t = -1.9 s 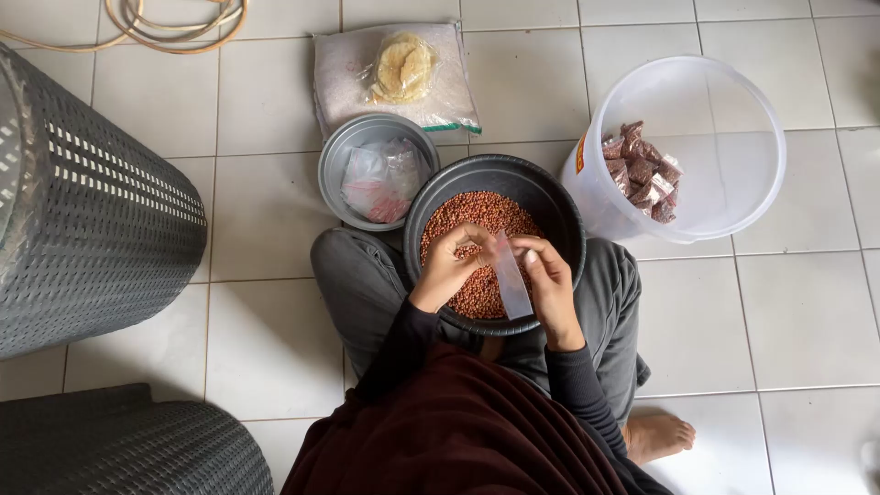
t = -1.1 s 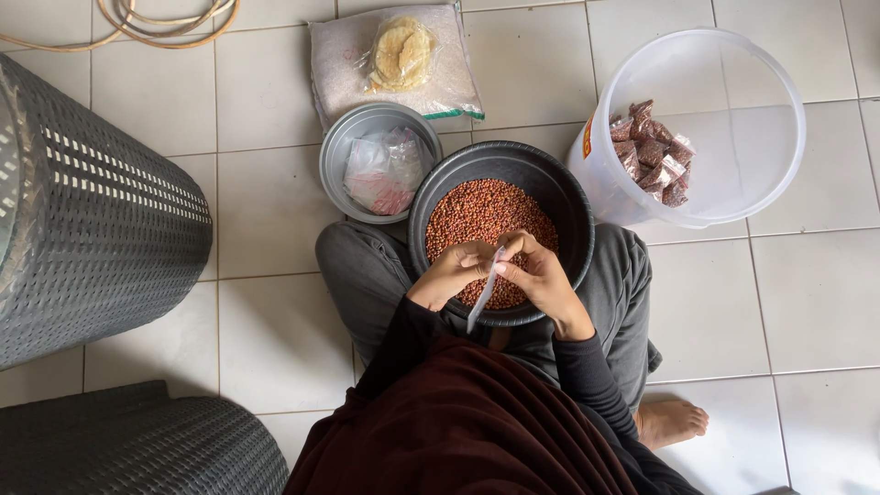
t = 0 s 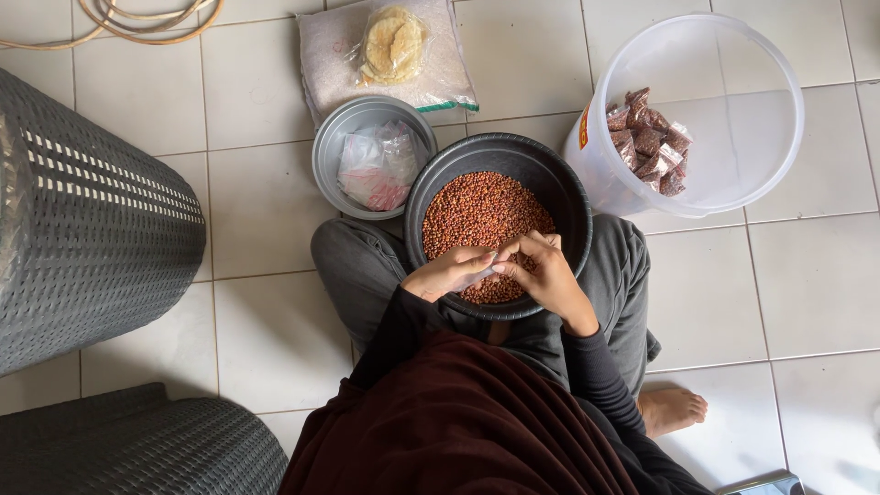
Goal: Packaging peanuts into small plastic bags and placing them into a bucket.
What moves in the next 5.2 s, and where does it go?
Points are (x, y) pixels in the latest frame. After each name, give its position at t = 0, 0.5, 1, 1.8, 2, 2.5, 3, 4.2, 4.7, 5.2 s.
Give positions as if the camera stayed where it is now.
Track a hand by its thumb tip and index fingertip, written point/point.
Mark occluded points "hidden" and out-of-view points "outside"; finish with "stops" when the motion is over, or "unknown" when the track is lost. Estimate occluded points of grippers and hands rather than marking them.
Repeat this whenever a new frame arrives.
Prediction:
small clear plastic zip bag: (476, 275) (464, 229) stops
left hand: (492, 260)/(507, 256) (480, 236)/(465, 202) (488, 237)/(469, 205) (489, 241)/(465, 203) (487, 239)/(466, 205) stops
right hand: (489, 269)/(498, 260) (516, 223)/(525, 214) (495, 239)/(497, 234) (498, 209)/(496, 202) (489, 250)/(500, 229) (502, 221)/(499, 221) (490, 211)/(478, 208) (496, 210)/(480, 211) (491, 238)/(498, 218) (501, 204)/(495, 211)

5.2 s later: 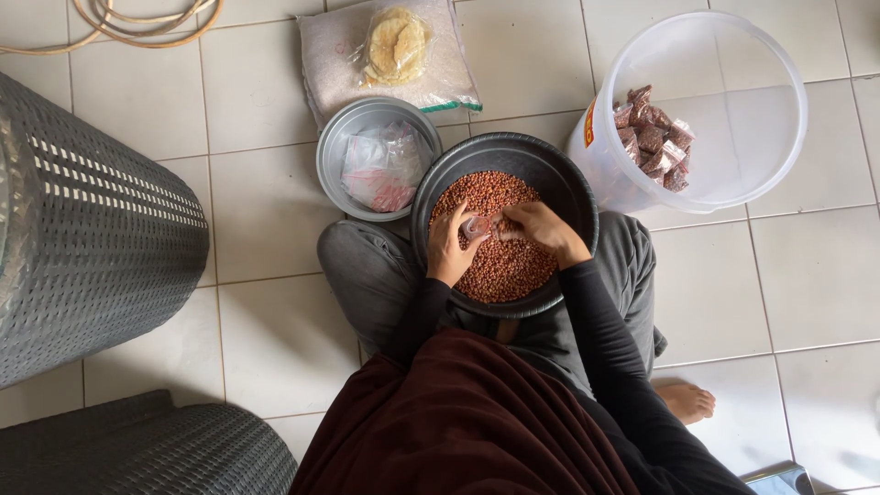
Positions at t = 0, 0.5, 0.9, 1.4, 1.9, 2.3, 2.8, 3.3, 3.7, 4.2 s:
right hand: (505, 205)/(498, 211) (487, 201)/(483, 210) (498, 215)/(503, 202) (497, 234)/(493, 236) (496, 210)/(491, 207) (494, 207)/(491, 198) (482, 232)/(489, 228) (498, 233)/(499, 230) (491, 216)/(488, 213) (493, 206)/(513, 196)

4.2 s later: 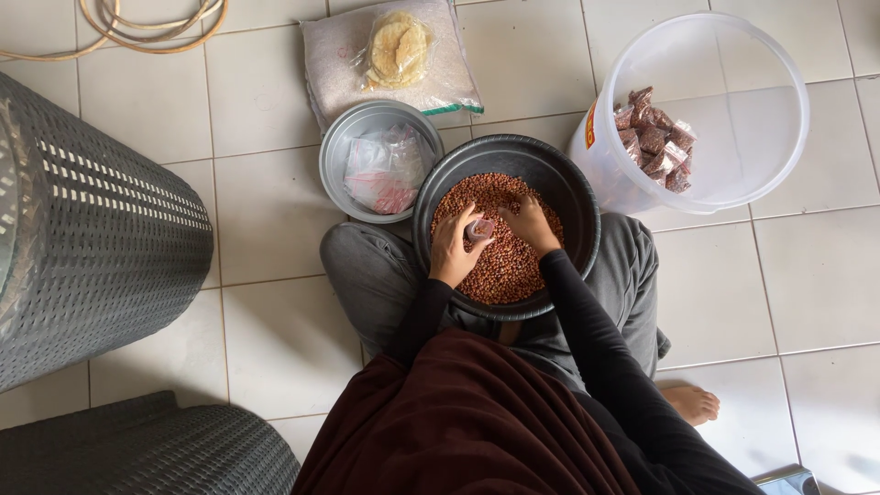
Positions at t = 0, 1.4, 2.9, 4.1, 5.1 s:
left hand: (494, 239)/(474, 203) (496, 236)/(476, 200) (491, 232)/(476, 199) (494, 235)/(479, 200) (494, 234)/(488, 224)
right hand: (497, 208)/(516, 198) (507, 199)/(501, 217) (504, 238)/(508, 250) (487, 248)/(481, 209) (510, 229)/(524, 227)

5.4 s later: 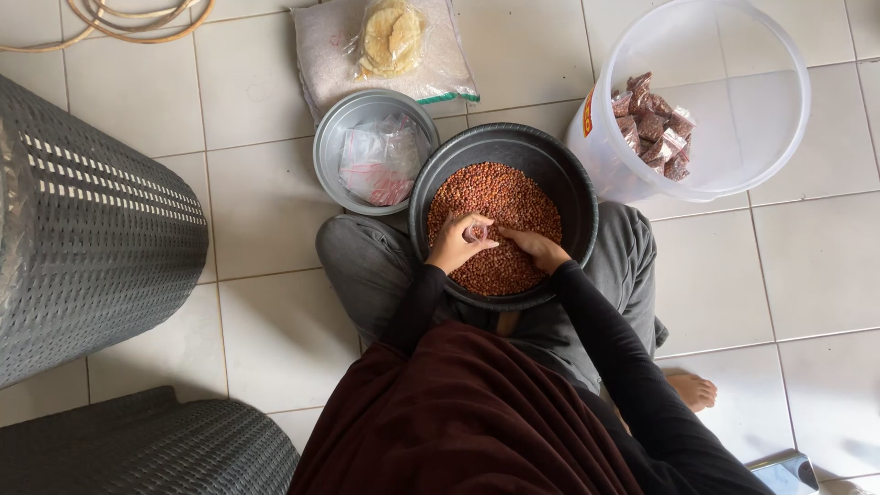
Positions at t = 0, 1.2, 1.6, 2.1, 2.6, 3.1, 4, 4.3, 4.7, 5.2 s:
right hand: (483, 226)/(503, 240) (489, 194)/(489, 202) (504, 214)/(509, 223) (507, 221)/(502, 233) (505, 191)/(509, 211) (494, 192)/(495, 207) (510, 233)/(500, 229) (507, 203)/(509, 221) (507, 190)/(511, 209) (505, 238)/(497, 219)

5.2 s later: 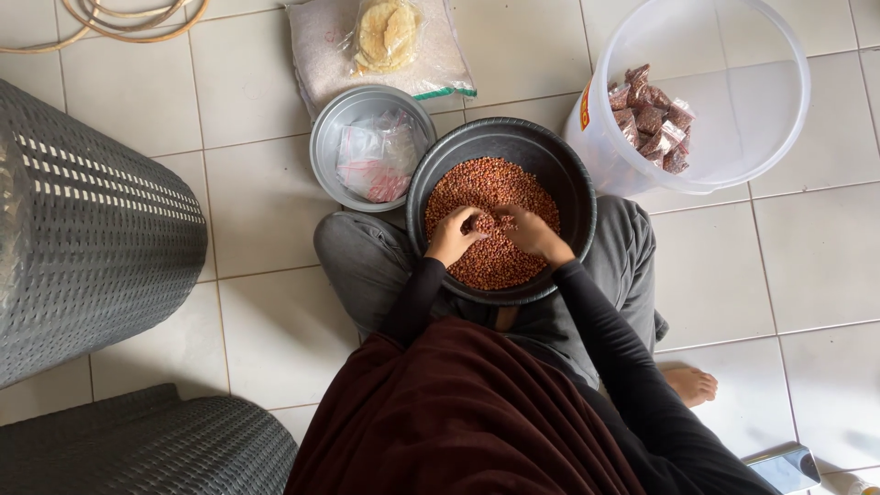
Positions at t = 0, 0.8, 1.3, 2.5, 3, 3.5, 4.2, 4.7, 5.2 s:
left hand: (486, 234)/(483, 211) (488, 220)/(481, 199) (491, 223)/(486, 212) (478, 217)/(474, 221) (482, 216)/(479, 225) (480, 227)/(477, 223) (477, 217)/(477, 223) (472, 219)/(472, 222) (475, 228)/(470, 227)
right hand: (500, 234)/(492, 214) (471, 238)/(477, 222) (492, 221)/(492, 221) (485, 216)/(487, 220) (484, 216)/(484, 219) (480, 220)/(480, 220) (482, 220)/(481, 226) stops

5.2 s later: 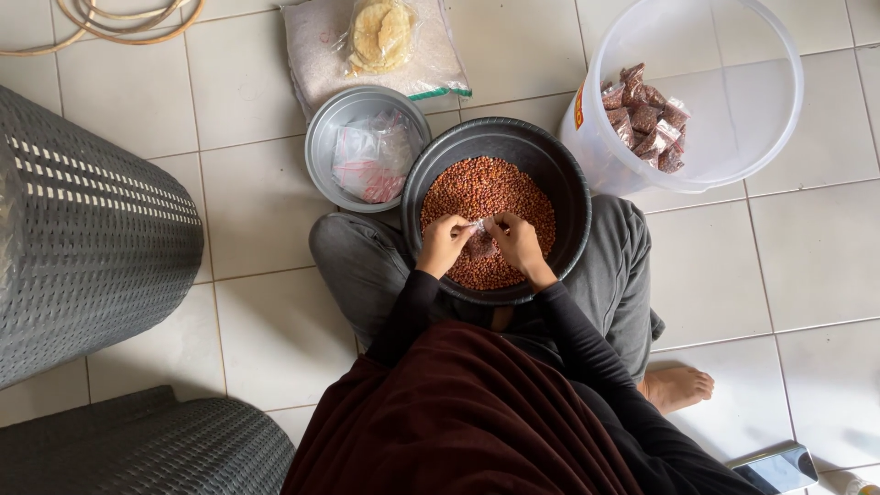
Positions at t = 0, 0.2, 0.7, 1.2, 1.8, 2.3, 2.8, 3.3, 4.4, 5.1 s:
small clear plastic zip bag: (480, 238) (477, 226) (480, 217) (485, 220) (487, 223) (484, 224) (497, 199) (592, 160) hidden hidden
left hand: (473, 227)/(468, 226) (465, 217)/(461, 220) (468, 206)/(469, 198) (481, 206)/(473, 208) (486, 203)/(482, 202) (480, 197)/(479, 202) (498, 199)/(487, 187) (598, 168)/(586, 147) (400, 184)/(390, 165) (362, 181)/(357, 170)
right hand: (485, 222)/(488, 224) (469, 234)/(480, 218) (477, 236)/(484, 223) (481, 238)/(491, 225) (479, 241)/(488, 223) (477, 239)/(484, 220) (502, 219)/(506, 208) (592, 184)/(601, 168) (460, 174)/(457, 159) (385, 147)/(389, 136)

